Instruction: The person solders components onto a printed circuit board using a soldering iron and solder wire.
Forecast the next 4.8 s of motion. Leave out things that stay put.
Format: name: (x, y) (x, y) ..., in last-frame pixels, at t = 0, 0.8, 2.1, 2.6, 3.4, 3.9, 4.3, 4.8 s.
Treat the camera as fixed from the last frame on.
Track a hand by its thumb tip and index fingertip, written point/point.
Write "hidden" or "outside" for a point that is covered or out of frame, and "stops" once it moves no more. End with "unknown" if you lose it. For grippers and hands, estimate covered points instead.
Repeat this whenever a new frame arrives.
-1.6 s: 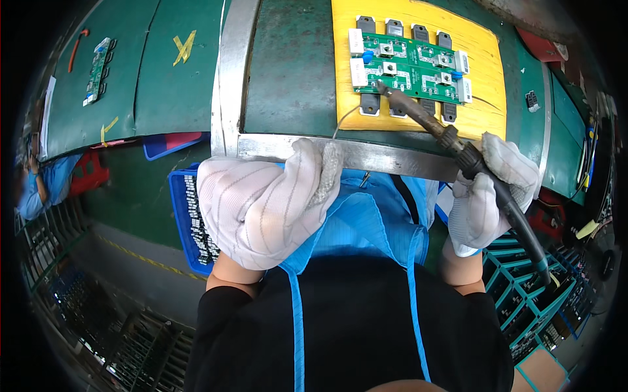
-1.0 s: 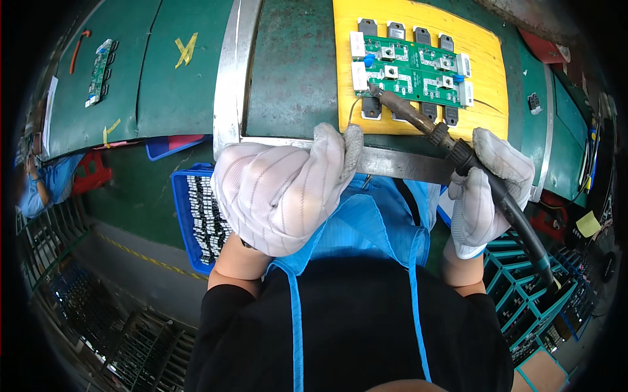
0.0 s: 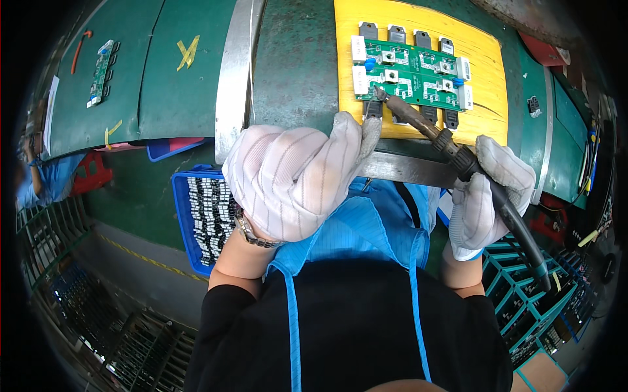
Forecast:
soldering iron: (465, 163) (470, 164) (484, 168) (479, 169) (485, 163) (506, 172) (526, 182) (595, 146)
solder wire: (367, 111) (367, 112) (390, 111) (397, 106) (392, 154) (389, 176) (371, 192) (322, 158)
left hand: (348, 138)/(354, 132) (338, 128)/(355, 112) (363, 128)/(381, 104) (372, 123)/(395, 101) (386, 160)/(418, 150) (314, 203)/(316, 191) (335, 197)/(341, 191) (298, 158)/(294, 151)
right hand: (460, 179)/(473, 149) (460, 172)/(478, 153) (480, 176)/(492, 158) (474, 176)/(488, 161) (436, 197)/(462, 195) (464, 185)/(484, 185) (482, 201)/(504, 184) (595, 139)/(599, 129)

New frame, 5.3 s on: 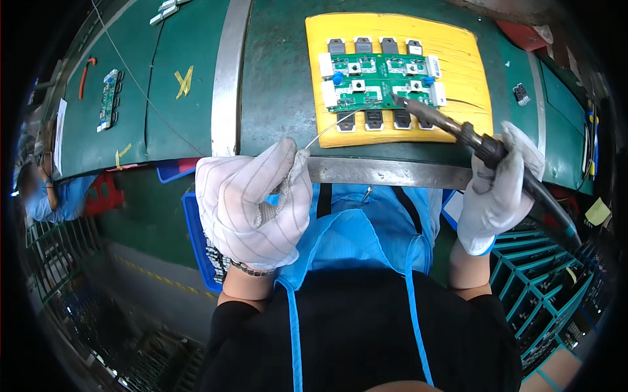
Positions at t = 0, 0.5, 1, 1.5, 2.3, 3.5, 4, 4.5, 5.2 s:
soldering iron: (490, 151) (482, 146) (489, 151) (492, 156) (492, 156) (496, 162) (490, 162) (491, 160) (513, 166)
solder wire: (316, 139) (315, 138) (320, 136) (337, 133) (344, 131) (366, 122) (376, 117) (378, 113) (184, 131)
left hand: (298, 163)/(292, 144) (298, 166)/(293, 139) (305, 164)/(299, 133) (305, 151)/(312, 139) (324, 165)/(325, 128) (345, 150)/(350, 123) (346, 140)/(361, 119) (350, 133)/(367, 106) (313, 122)/(303, 114)
right hand: (513, 151)/(510, 125) (490, 143)/(496, 127) (499, 139)/(499, 124) (499, 147)/(506, 131) (499, 156)/(509, 142) (494, 162)/(504, 147) (490, 163)/(503, 138) (498, 160)/(502, 148) (514, 160)/(521, 149)

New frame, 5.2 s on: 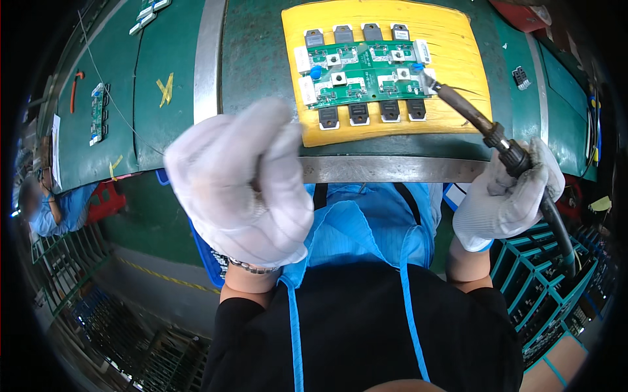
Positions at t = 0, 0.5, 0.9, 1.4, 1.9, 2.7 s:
soldering iron: (514, 158) (494, 157) (491, 157) (503, 160) (492, 168) (503, 175)
solder wire: (157, 151) (380, 113) (385, 111) (130, 173) (398, 110) (399, 114)
left hand: (287, 126)/(277, 119) (349, 133)/(357, 113) (352, 131)/(360, 112) (266, 212)/(237, 186) (358, 133)/(382, 109) (340, 123)/(368, 95)
right hand: (515, 152)/(522, 139) (499, 160)/(514, 148) (497, 156)/(513, 148) (516, 162)/(525, 155) (501, 176)/(499, 154) (504, 182)/(502, 160)

